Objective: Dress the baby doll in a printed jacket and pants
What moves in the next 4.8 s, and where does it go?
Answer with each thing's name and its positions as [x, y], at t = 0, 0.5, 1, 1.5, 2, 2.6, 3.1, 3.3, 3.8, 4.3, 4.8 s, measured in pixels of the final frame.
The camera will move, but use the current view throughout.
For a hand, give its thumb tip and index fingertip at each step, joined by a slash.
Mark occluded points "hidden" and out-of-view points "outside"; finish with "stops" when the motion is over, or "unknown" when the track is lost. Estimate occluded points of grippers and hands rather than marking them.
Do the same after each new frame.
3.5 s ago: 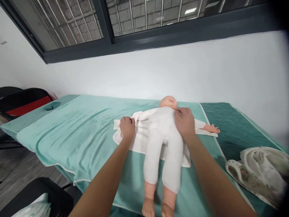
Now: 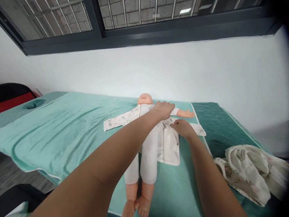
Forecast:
baby doll with white cloth body: [149, 133] [148, 137] [148, 131] [143, 131] stops
white printed baby jacket: [166, 136] [164, 133] [162, 129] [149, 125] [141, 124] [145, 123] [145, 126] [146, 126] [146, 126] [149, 126] [143, 126]
left hand: [166, 114]/[171, 110] [162, 117]/[165, 116] [169, 114]/[171, 111] [141, 109]/[142, 108] [125, 132]/[128, 130] [125, 132]/[129, 130] [124, 133]/[128, 132] [122, 132]/[125, 130] [108, 127]/[109, 119] [103, 122]/[105, 115] [104, 121]/[107, 116]

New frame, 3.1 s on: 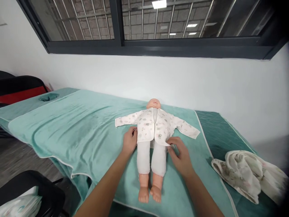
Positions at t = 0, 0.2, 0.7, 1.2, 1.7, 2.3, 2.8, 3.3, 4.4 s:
left hand: [136, 129]/[139, 129] [134, 128]/[136, 127] [119, 124]/[121, 116] [115, 119]/[117, 112] [116, 118]/[118, 114] [116, 117]/[117, 115] [116, 118]/[118, 115] [131, 139]/[133, 133] [136, 128]/[140, 130]
right hand: [171, 146]/[169, 144] [183, 136]/[181, 134] [193, 134]/[192, 131] unknown

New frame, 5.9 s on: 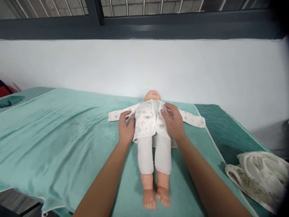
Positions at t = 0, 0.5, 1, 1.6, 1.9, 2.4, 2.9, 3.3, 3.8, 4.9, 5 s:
white printed baby jacket: [154, 119] [153, 117] [150, 120] [155, 120] [157, 119] [176, 127] [188, 132] [212, 159] hidden hidden hidden
white printed baby pants: [260, 177] [260, 177] [260, 177] [260, 177] [260, 177] [260, 177] [260, 177] [260, 177] [283, 180] hidden hidden
left hand: [131, 116]/[131, 112] [139, 116]/[140, 115] [136, 118]/[138, 119] [143, 137]/[146, 129] [141, 130]/[142, 128] [116, 121]/[120, 119] [120, 123]/[119, 127] [121, 129]/[113, 139] [137, 171]/[138, 178] unknown
right hand: [161, 111]/[162, 106] [157, 101]/[157, 105] [150, 112]/[152, 102] [172, 144]/[171, 133] [173, 139]/[170, 134] [202, 133]/[201, 129] [201, 133]/[202, 133] [208, 150]/[208, 148] [265, 196]/[257, 189] unknown

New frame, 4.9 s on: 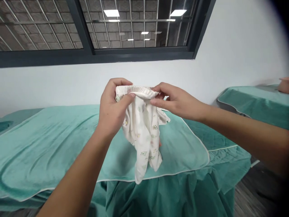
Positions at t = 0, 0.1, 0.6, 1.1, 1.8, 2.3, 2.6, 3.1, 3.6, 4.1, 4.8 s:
white printed baby pants: [142, 125] [138, 130] [145, 133] [157, 136] [153, 137] [152, 137] [154, 151] [157, 143] [152, 124] [147, 123] [145, 121]
left hand: [133, 97]/[130, 88] [132, 99]/[133, 92] [138, 101]/[137, 103] [158, 119]/[157, 120] [156, 115]/[157, 111] [157, 124]/[157, 123] [158, 138]/[157, 135] [161, 132]/[162, 131] [152, 112]/[151, 110] [142, 112]/[145, 111] [144, 117]/[145, 117]
right hand: [152, 101]/[150, 100] [152, 107]/[152, 105] [142, 112]/[147, 115] [159, 102]/[156, 109] [158, 125]/[150, 128] [159, 119]/[154, 120] [159, 140]/[157, 140] [163, 131]/[162, 128] [160, 115]/[158, 115] [156, 116]/[157, 111] [144, 110]/[147, 110]

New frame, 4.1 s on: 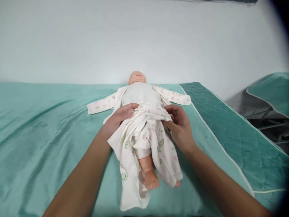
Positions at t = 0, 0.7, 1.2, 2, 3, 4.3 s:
white printed baby pants: [144, 137] [142, 137] [139, 139] [149, 146] [166, 179] [147, 153]
left hand: [136, 111]/[142, 109] [139, 124]/[142, 120] [131, 108]/[134, 114] [138, 122]/[141, 118] [156, 208]/[148, 194] [121, 138]/[124, 134]
right hand: [164, 120]/[166, 109] [141, 106]/[147, 107] [135, 126]/[135, 126] [139, 129]/[134, 127] [150, 148]/[151, 146] [148, 132]/[152, 133]

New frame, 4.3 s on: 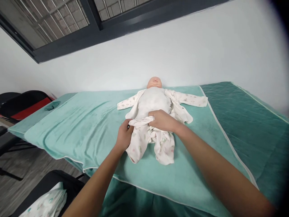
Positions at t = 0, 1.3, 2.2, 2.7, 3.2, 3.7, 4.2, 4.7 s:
white printed baby pants: [150, 137] [153, 133] [152, 133] [154, 132] [151, 124] [149, 126] stops
left hand: [133, 124]/[136, 122] [136, 120]/[138, 115] [131, 113]/[132, 113] [141, 115]/[143, 110] [146, 92]/[145, 94] [138, 96]/[138, 100] [149, 106]/[145, 106] [137, 99]/[134, 101]
right hand: [152, 122]/[154, 123] [148, 117]/[147, 115] [157, 115]/[159, 117] [162, 103]/[163, 107] [162, 101]/[164, 106] [167, 98]/[168, 101] [156, 109]/[160, 108] [161, 103]/[170, 109]

